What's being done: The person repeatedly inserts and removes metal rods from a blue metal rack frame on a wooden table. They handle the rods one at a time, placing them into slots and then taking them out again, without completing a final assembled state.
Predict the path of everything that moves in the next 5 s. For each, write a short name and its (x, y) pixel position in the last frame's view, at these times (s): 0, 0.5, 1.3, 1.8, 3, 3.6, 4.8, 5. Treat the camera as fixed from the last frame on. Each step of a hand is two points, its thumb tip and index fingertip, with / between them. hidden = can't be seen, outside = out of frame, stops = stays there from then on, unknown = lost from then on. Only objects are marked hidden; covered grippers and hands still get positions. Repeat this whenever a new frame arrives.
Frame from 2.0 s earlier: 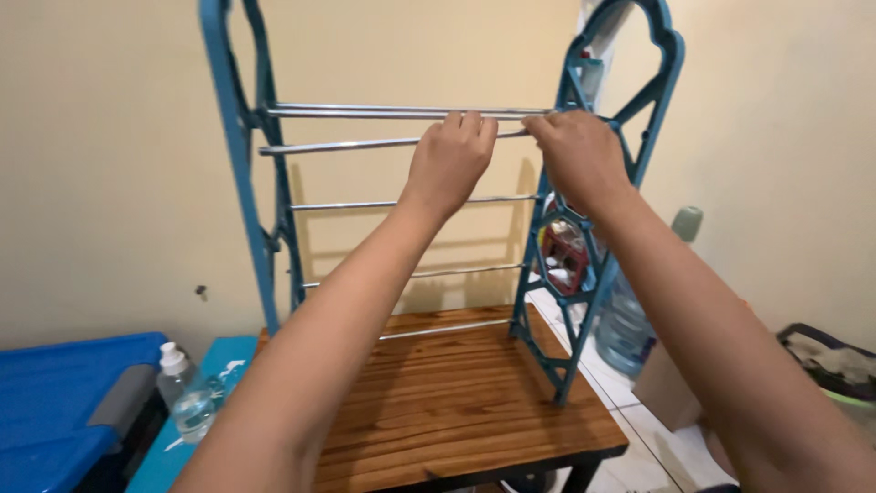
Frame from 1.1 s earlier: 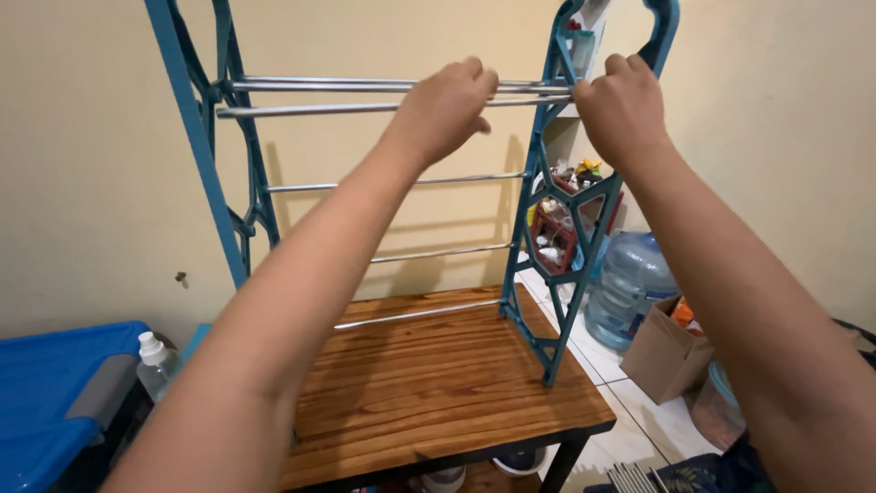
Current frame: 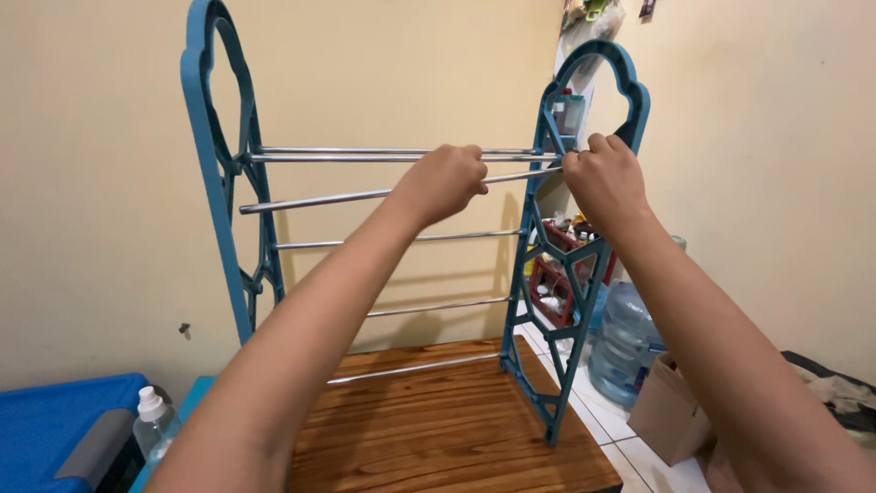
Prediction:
silver metal rod: (420, 189) (416, 188) (424, 268) (490, 349) outside outside outside outside
left hand: (484, 188)/(468, 187) (490, 184)/(470, 185) (508, 271)/(493, 274) (510, 358)/(507, 346) outside outside outside outside
right hand: (584, 172)/(582, 175) (585, 172)/(581, 174) (521, 271)/(497, 249) (529, 339)/(501, 326) outside outside outside outside

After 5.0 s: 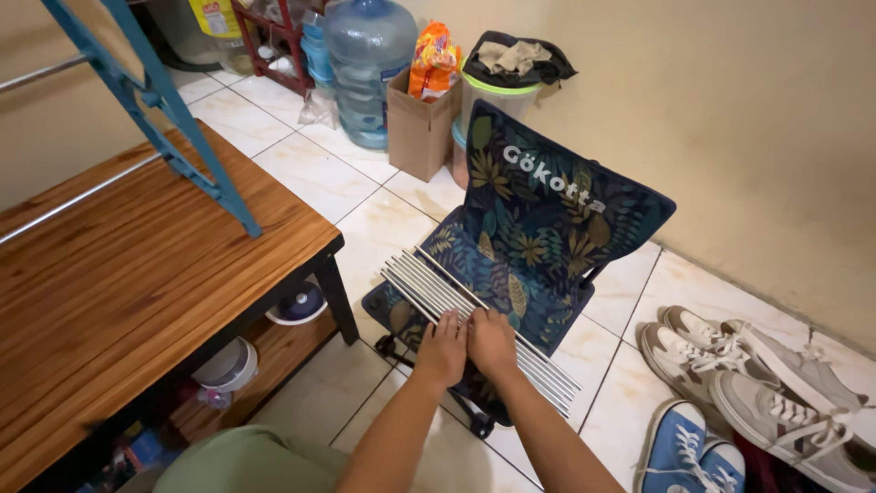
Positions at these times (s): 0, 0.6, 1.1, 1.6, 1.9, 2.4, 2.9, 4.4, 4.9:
blue rack frame with metal crossbars: (89, 103) (89, 103) (89, 103) (89, 103) outside outside outside outside outside
left hand: (458, 348)/(463, 318) (368, 300)/(371, 249) outside unknown
right hand: (471, 324)/(475, 320) (377, 277)/(369, 233) unknown

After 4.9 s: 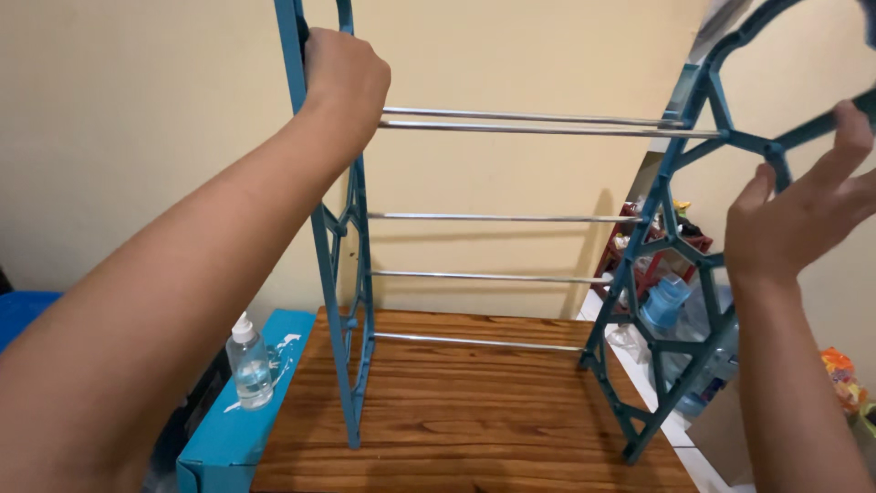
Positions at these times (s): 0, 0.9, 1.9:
left hand: (336, 104)/(341, 97) (350, 99)/(358, 93) (359, 276)/(326, 250)
right hand: (775, 191)/(822, 134) (803, 168)/(824, 136) (723, 268)/(738, 268)

